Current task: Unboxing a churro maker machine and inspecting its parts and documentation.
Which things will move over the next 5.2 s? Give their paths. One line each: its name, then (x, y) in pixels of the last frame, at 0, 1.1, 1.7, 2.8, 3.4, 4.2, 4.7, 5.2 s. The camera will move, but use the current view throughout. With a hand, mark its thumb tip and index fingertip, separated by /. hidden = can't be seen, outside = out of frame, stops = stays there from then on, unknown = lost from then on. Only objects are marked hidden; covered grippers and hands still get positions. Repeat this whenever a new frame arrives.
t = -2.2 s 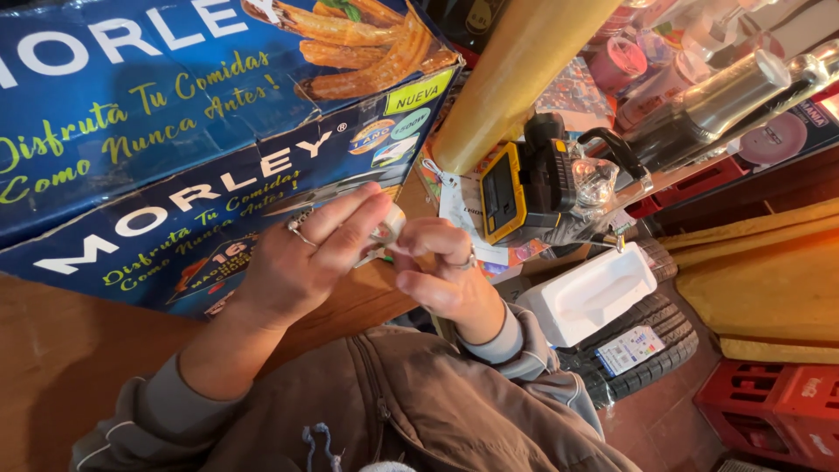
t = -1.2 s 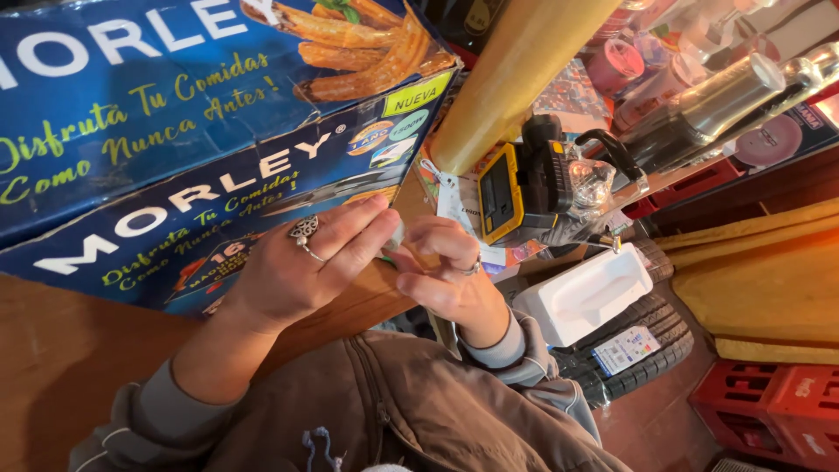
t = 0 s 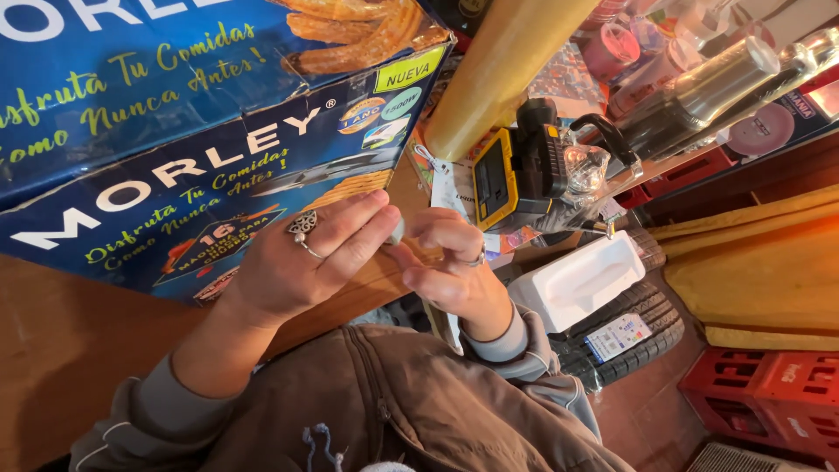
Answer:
left hand: (380, 229)/(392, 213) (358, 224)/(385, 204) (359, 228)/(383, 203) (355, 226)/(383, 199) (368, 227)/(383, 196) (362, 233)/(387, 207) (370, 228)/(391, 208) (373, 240)/(386, 209)
right hand: (396, 245)/(413, 276) (404, 227)/(413, 217) (401, 222)/(412, 214) (388, 241)/(411, 237) (388, 238)/(427, 236) (388, 247)/(412, 274) (387, 265)/(391, 287) (381, 252)/(426, 252)

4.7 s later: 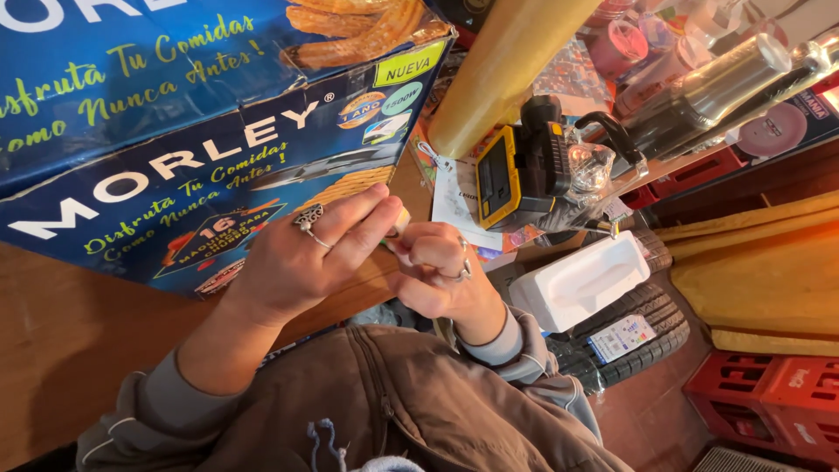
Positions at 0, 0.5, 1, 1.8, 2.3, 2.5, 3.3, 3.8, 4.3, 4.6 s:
small roll of clear tape: (396, 223) (387, 228) (386, 226) (382, 221) (378, 216) (373, 219) (372, 222) (376, 223) stops
left hand: (373, 223)/(394, 202) (375, 234)/(390, 204) (365, 232)/(389, 203) (370, 235)/(387, 195) (365, 236)/(376, 186) (364, 237)/(374, 183) (348, 232)/(369, 193) (349, 234)/(377, 196) (352, 230)/(372, 195) (357, 230)/(373, 187)
right hand: (389, 261)/(393, 281) (383, 247)/(429, 246) (381, 250)/(420, 254) (381, 247)/(404, 232) (378, 246)/(407, 238) (373, 241)/(424, 233) (374, 245)/(399, 239) (375, 241)/(397, 231) (375, 238)/(399, 227) (379, 244)/(404, 243)

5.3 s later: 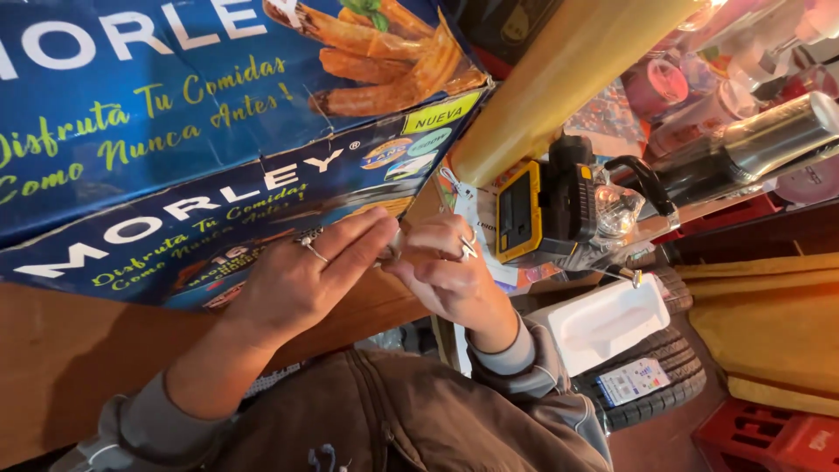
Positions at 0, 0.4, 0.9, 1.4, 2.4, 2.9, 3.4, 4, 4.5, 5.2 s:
left hand: (358, 252)/(387, 222) (364, 251)/(387, 223) (360, 259)/(379, 219) (358, 257)/(372, 214) (370, 272)/(384, 220) (370, 268)/(379, 221) (357, 259)/(380, 233) (363, 263)/(377, 230) (360, 267)/(375, 230) (365, 262)/(380, 221)
right hand: (386, 268)/(417, 272) (388, 266)/(405, 265) (387, 266)/(409, 257) (376, 263)/(416, 280) (386, 277)/(433, 264) (388, 276)/(436, 281) (400, 264)/(432, 259) (400, 264)/(433, 253) (400, 255)/(402, 244) (403, 246)/(409, 237)

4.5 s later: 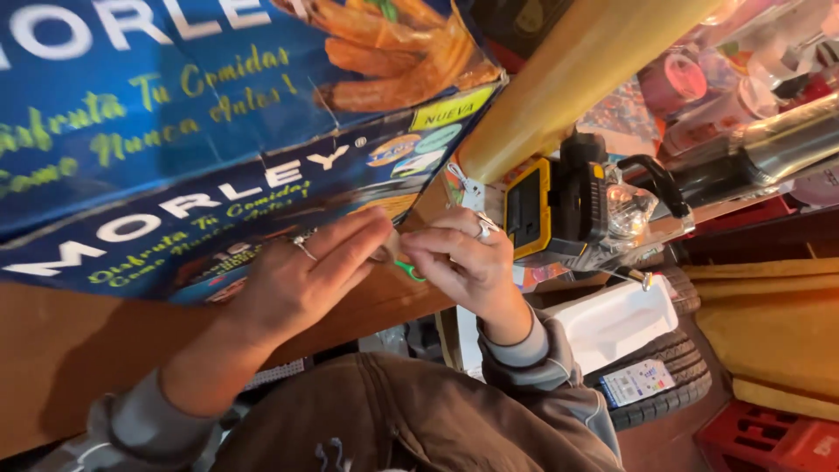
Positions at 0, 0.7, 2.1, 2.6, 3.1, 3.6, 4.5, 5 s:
blue Morley churro maker box: (223, 142) (223, 142) (223, 142) (223, 142) (214, 113) (229, 164) (311, 135) (311, 128)
small roll of clear tape: (385, 245) (395, 234) (385, 243) (399, 246) (389, 254) (363, 245) hidden hidden
left hand: (368, 261)/(385, 224) (374, 256)/(391, 216) (381, 274)/(364, 232) (370, 301)/(340, 241) unknown
right hand: (410, 250)/(413, 239) (413, 241)/(420, 233) (402, 258)/(406, 231) (427, 239)/(433, 233) (415, 246)/(410, 247) (388, 233)/(382, 238) (419, 159)/(361, 148) (441, 157)/(419, 141)

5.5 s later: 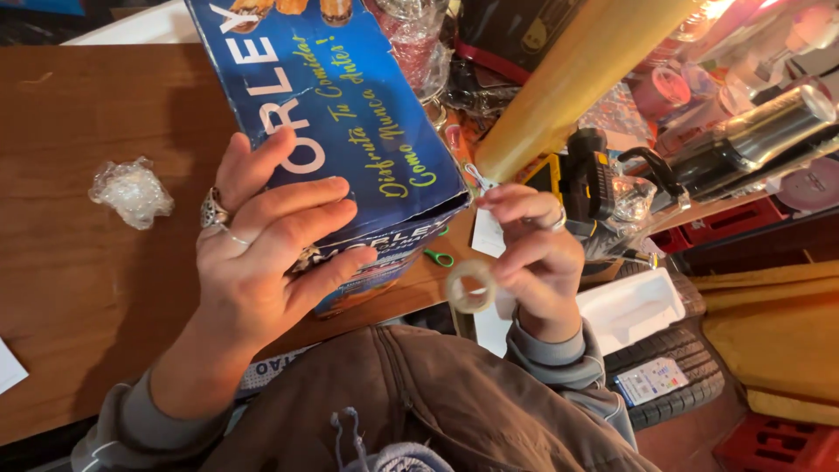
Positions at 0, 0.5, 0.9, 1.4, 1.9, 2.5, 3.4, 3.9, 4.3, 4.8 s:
blue Morley churro maker box: (338, 138) (318, 138) stops
small roll of clear tape: (471, 287) (404, 307) (390, 297) (389, 315) (390, 301) (391, 295) (383, 284) (376, 295) (375, 295) (366, 296)
left hand: (371, 249)/(340, 207) (421, 335)/(395, 318) (413, 320)/(381, 306) (418, 346)/(378, 326) (414, 329)/(383, 306) (412, 321)/(381, 304) (402, 304)/(375, 281) (397, 311)/(366, 295) (391, 320)/(366, 302) (385, 323)/(359, 310)
right hand: (498, 277)/(500, 274) (417, 315)/(427, 304) (403, 302)/(415, 286) (423, 165)/(428, 156) (357, 151)/(367, 139) (384, 248)/(379, 197) (369, 254)/(377, 202) (374, 248)/(375, 199) (371, 248)/(372, 199) (452, 237)/(444, 222)

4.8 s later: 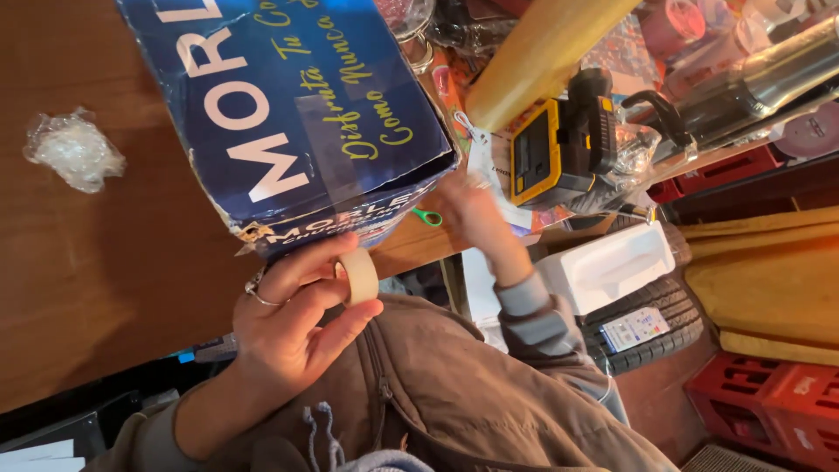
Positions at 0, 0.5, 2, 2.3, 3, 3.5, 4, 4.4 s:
small roll of clear tape: (357, 277) (365, 274) (390, 294) (392, 295) (400, 306) (388, 311) (320, 308) (328, 287)
green-handled scissors: (425, 214) (431, 216) (471, 222) (476, 176) (421, 220) stops
left hand: (377, 305)/(349, 292) (383, 300)/(357, 290) (401, 330)/(387, 299) (403, 329)/(390, 301) (408, 325)/(387, 311) (396, 320)/(381, 305) (366, 332)/(322, 306) (375, 315)/(335, 299)
right hand: (447, 203)/(440, 188) (448, 221)/(443, 199) (483, 208)/(494, 196) (473, 193)/(489, 160) (441, 308)/(425, 257) (401, 293)/(402, 287) (338, 209)/(355, 191) (283, 131)/(288, 111)

